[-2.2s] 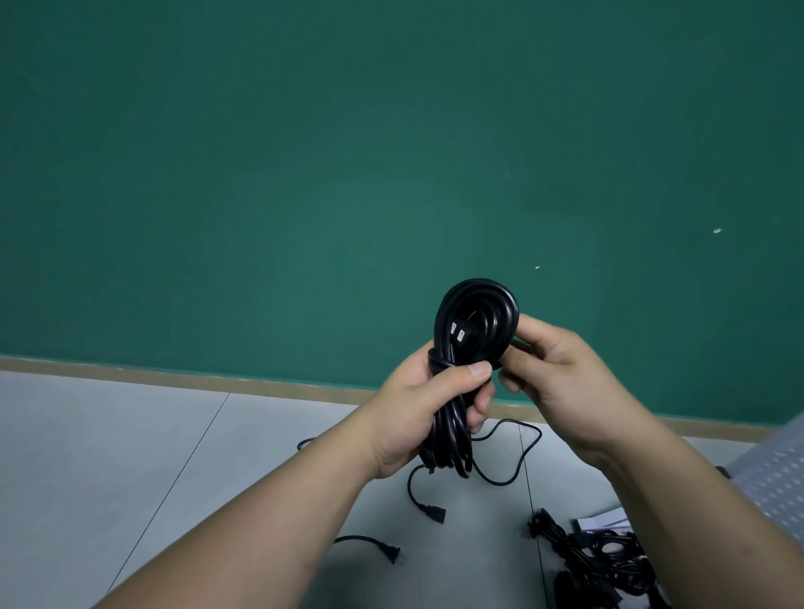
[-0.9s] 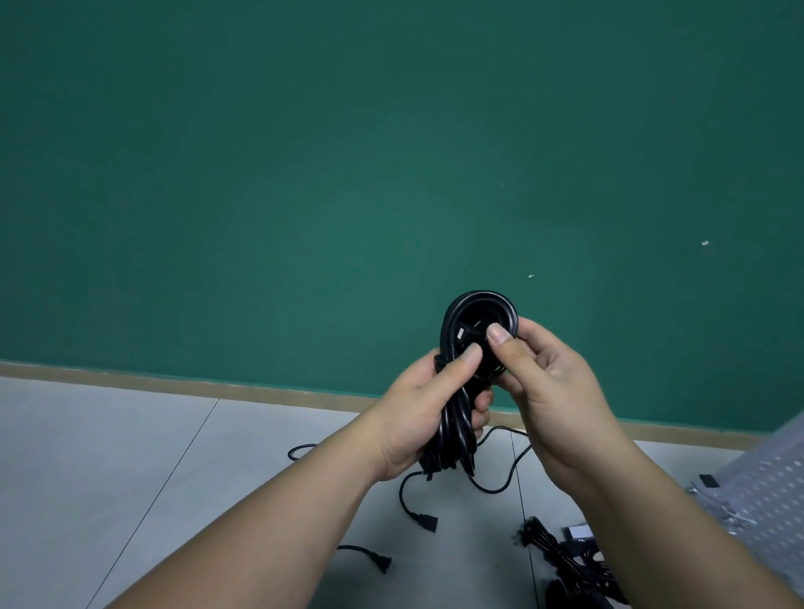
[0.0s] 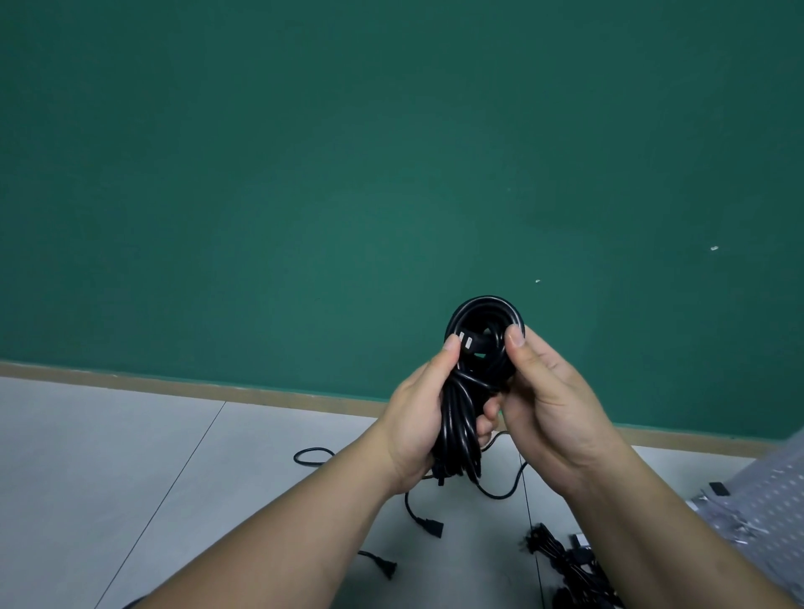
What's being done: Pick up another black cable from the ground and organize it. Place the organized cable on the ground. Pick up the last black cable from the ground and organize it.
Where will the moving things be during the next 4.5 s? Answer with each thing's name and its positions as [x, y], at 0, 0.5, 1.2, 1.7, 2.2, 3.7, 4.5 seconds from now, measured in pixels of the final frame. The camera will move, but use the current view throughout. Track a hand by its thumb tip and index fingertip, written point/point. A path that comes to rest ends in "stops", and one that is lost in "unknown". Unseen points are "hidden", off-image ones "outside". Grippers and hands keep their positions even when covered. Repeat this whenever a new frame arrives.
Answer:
thick black power cable: [469, 387] [470, 373] [429, 364] [409, 355] [459, 379] [543, 577] [525, 580]
left hand: [462, 334]/[500, 373] [461, 334]/[482, 339] [407, 314]/[438, 342] [444, 353]/[421, 338] [490, 384]/[479, 361] [535, 587]/[538, 590] [482, 574]/[465, 544]
right hand: [502, 332]/[468, 333] [482, 374]/[482, 334] [460, 398]/[450, 368] [471, 416]/[467, 396] [478, 399]/[489, 358] outside/[555, 602] [519, 592]/[523, 569]

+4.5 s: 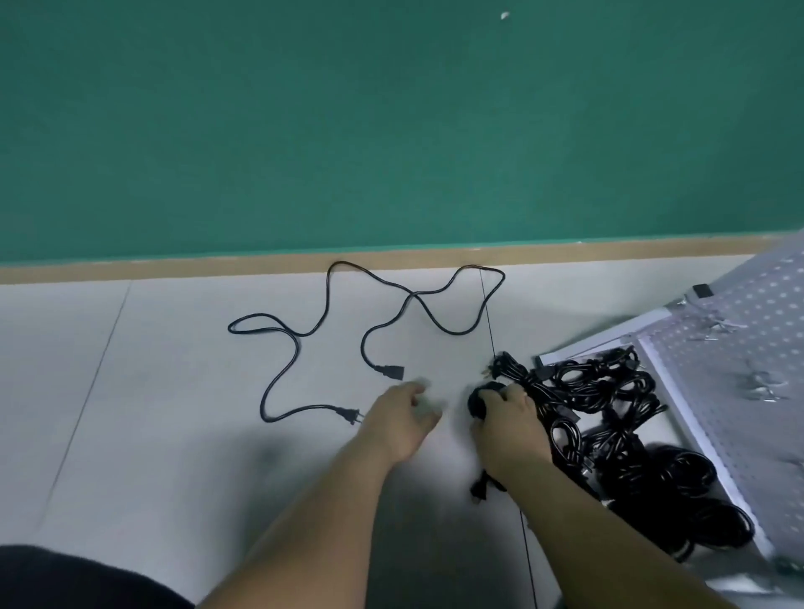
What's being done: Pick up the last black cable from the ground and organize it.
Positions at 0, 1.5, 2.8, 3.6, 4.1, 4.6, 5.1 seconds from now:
thick black power cable: [485, 409] [478, 469] stops
thin black power cable: [371, 279] [361, 308] [345, 301] [395, 196] [392, 210] [361, 211] [397, 205]
left hand: [440, 410]/[423, 384] [347, 341]/[353, 312] [165, 33]/outside [272, 92]/[271, 129] [170, 57]/[227, 131] [275, 110]/[329, 149] [392, 159]/[382, 223]
right hand: [479, 418]/[483, 396] [373, 337]/[361, 328] [347, 137]/[434, 5] [357, 42]/[314, 31] [301, 92]/[294, 94] [325, 66]/[300, 26] [413, 0]/[360, 10]

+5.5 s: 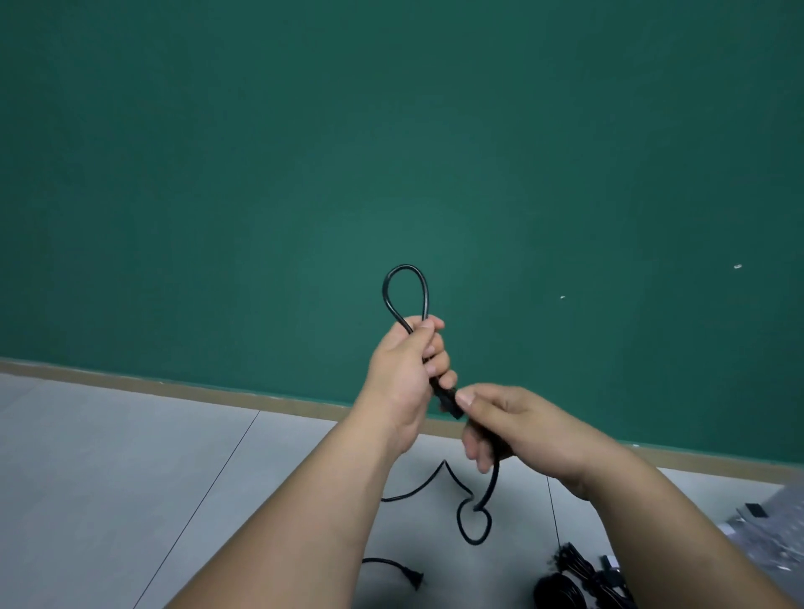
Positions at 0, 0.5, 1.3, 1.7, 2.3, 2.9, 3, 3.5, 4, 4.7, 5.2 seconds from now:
thin black power cable: [442, 392] [430, 384] [472, 378] [487, 375] [499, 387] [451, 370] [446, 369] [372, 339] [476, 383] [468, 367] [499, 391]
left hand: [429, 328]/[438, 330] [398, 321]/[409, 325] [469, 360]/[484, 368] [487, 369]/[501, 376] [517, 388]/[524, 389] [464, 327]/[467, 349] [452, 327]/[456, 350] [372, 304]/[379, 315] [485, 352]/[474, 385] [474, 363]/[478, 375] [508, 387]/[513, 397]
right hand: [458, 390]/[447, 418] [513, 360]/[510, 366] [528, 337]/[516, 343] [524, 342]/[516, 326] [532, 334]/[524, 326] [470, 374]/[447, 399] [462, 381]/[445, 411] [427, 435]/[424, 421] [505, 353]/[512, 349] [524, 342]/[519, 349] [536, 338]/[528, 343]

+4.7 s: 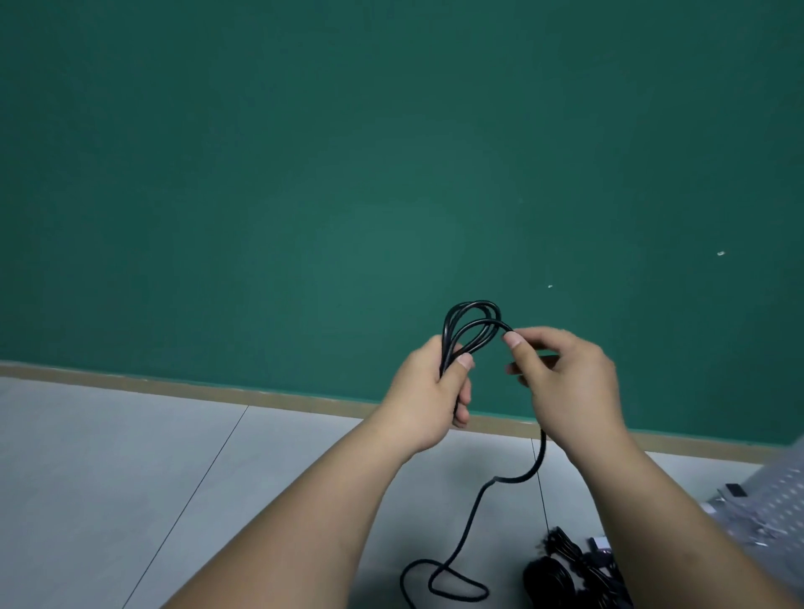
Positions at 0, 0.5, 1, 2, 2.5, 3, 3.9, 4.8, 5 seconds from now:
thin black power cable: [457, 358] [489, 381] [487, 384] [422, 342] [491, 382] [471, 373] [469, 373] [446, 374] [470, 379]
left hand: [463, 354]/[467, 366] [497, 377]/[502, 387] [508, 385]/[511, 397] [436, 331]/[417, 360] [504, 393]/[487, 404] [484, 374]/[478, 386] [496, 365]/[495, 375] [473, 354]/[455, 379] [504, 364]/[492, 393]
right hand: [513, 332]/[508, 339] [525, 328]/[517, 333] [515, 325]/[514, 329] [491, 354]/[487, 351] [500, 338]/[513, 330] [514, 329]/[513, 335] [513, 324]/[490, 345] [476, 373]/[484, 360] [492, 362]/[503, 341]

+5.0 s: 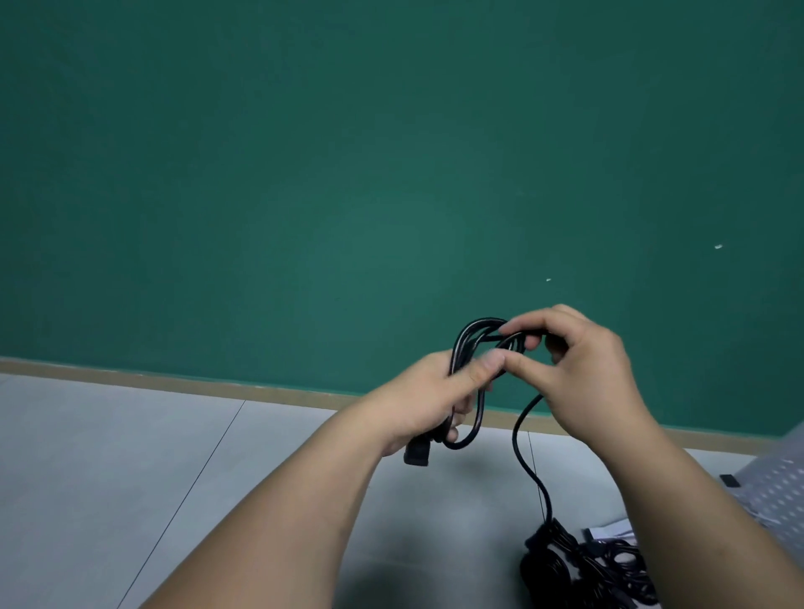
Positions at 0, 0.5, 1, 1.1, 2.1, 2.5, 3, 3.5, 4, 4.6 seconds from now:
thin black power cable: [470, 372] [471, 379] [477, 374] [477, 377] [480, 402] [474, 387] [489, 374] [441, 353] [448, 371] [500, 407]
left hand: [504, 356]/[491, 386] [487, 388]/[483, 393] [490, 377]/[497, 383] [498, 379]/[504, 385] [505, 417]/[504, 433] [507, 401]/[499, 405] [517, 378]/[513, 380] [454, 343]/[456, 362] [467, 359]/[464, 382] [513, 445]/[501, 442]
right hand: [492, 355]/[503, 334] [514, 325]/[499, 321] [519, 316]/[516, 332] [520, 311]/[521, 332] [489, 335]/[484, 337] [507, 316]/[483, 305] [529, 297]/[523, 336] [474, 346]/[453, 375] [484, 362]/[477, 353] [521, 385]/[515, 381]

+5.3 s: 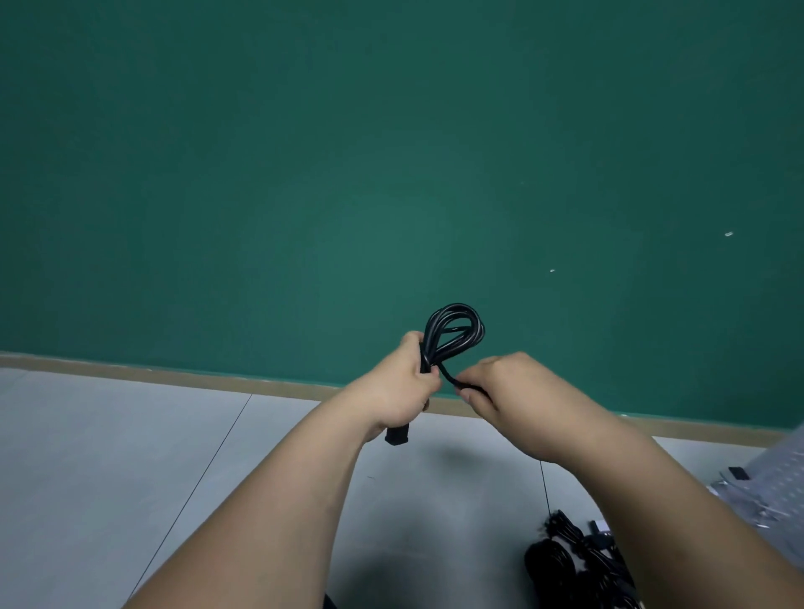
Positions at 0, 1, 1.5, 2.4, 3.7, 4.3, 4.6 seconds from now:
thin black power cable: [436, 357] [473, 333] [465, 330] [488, 352] [483, 351] [469, 332] [443, 340]
left hand: [435, 368]/[438, 352] [495, 337]/[466, 329] [480, 326]/[466, 315] [498, 355]/[479, 356] [479, 343]/[484, 355] [458, 322]/[471, 336] [435, 317]/[450, 334]
right hand: [466, 383]/[476, 401] [493, 351]/[481, 344] [515, 312]/[488, 312] [514, 342]/[502, 333] [512, 327]/[502, 324] [481, 334]/[494, 323] [453, 362]/[466, 348]

